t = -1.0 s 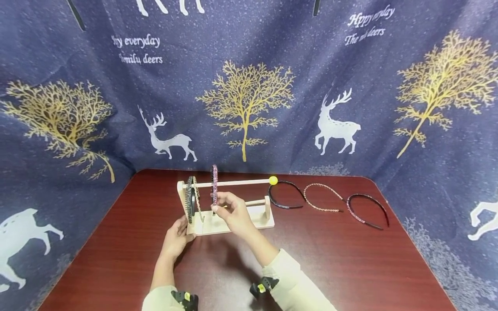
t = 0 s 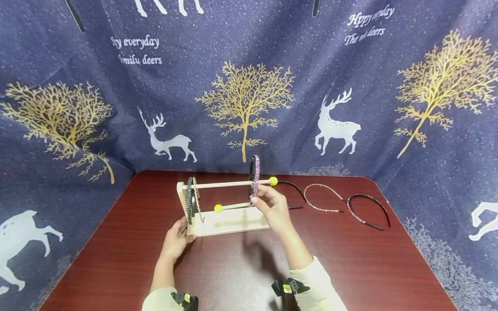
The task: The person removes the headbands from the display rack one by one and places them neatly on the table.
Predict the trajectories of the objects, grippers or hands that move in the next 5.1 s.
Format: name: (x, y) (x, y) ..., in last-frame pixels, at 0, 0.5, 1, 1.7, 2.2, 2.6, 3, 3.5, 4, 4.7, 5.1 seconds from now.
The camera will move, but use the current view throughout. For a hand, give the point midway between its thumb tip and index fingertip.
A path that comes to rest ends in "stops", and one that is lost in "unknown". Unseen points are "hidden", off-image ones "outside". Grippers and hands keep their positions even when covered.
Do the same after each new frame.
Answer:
purple sparkly headband: (255, 176) (279, 174) (295, 182) (295, 201) (293, 212) (292, 220) (293, 225) (293, 226) (296, 229) stops
right hand: (251, 195) (275, 190) (289, 198) (298, 220) (297, 232) (293, 239) (290, 246) (287, 245) (277, 232) (244, 220) (226, 215)

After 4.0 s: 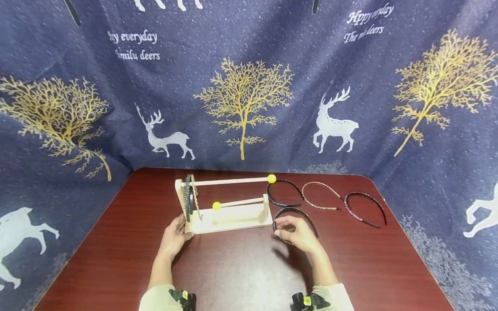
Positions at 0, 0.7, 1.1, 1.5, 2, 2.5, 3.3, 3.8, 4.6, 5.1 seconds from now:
thin gold braided headband: (196, 196) (196, 196) (196, 196) (196, 196) (196, 196) (195, 194) (203, 185) (221, 171) (249, 170) (268, 169)
right hand: (275, 230) (242, 218) (224, 212) (213, 207) (201, 210) (195, 211) (202, 200) (219, 193) (246, 191) (262, 189)

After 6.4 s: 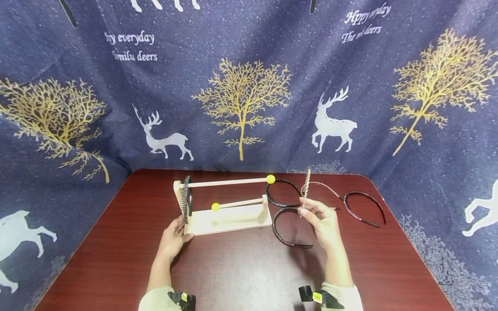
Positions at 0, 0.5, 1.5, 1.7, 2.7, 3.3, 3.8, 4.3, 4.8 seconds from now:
thin gold braided headband: (307, 187) (313, 202) (334, 223) (336, 224) (334, 228) (332, 229) (335, 233) stops
right hand: (301, 206) (309, 223) (327, 244) (329, 245) (322, 243) (318, 239) (318, 234) (301, 218) (279, 211)

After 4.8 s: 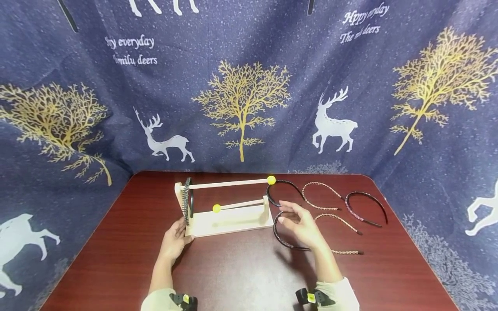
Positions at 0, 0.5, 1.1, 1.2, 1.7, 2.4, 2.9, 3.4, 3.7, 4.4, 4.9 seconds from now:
dark rhinestone toothed headband: (188, 200) (188, 200) (188, 200) (188, 200) (188, 200) (192, 197) (197, 188) (231, 175) (244, 174) (276, 170) (301, 174)
right hand: (279, 212) (255, 213) (221, 216) (215, 216) (190, 216) (191, 212) (198, 206) (229, 196) (243, 193) (272, 188) (297, 193)

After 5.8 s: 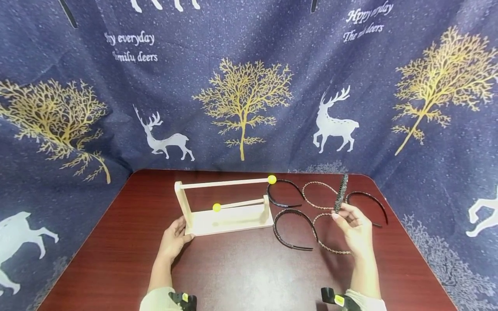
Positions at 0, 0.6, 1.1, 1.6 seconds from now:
dark rhinestone toothed headband: (342, 194) (363, 209) (377, 219) (374, 235)
right hand: (336, 211) (358, 224) (370, 236) (374, 250)

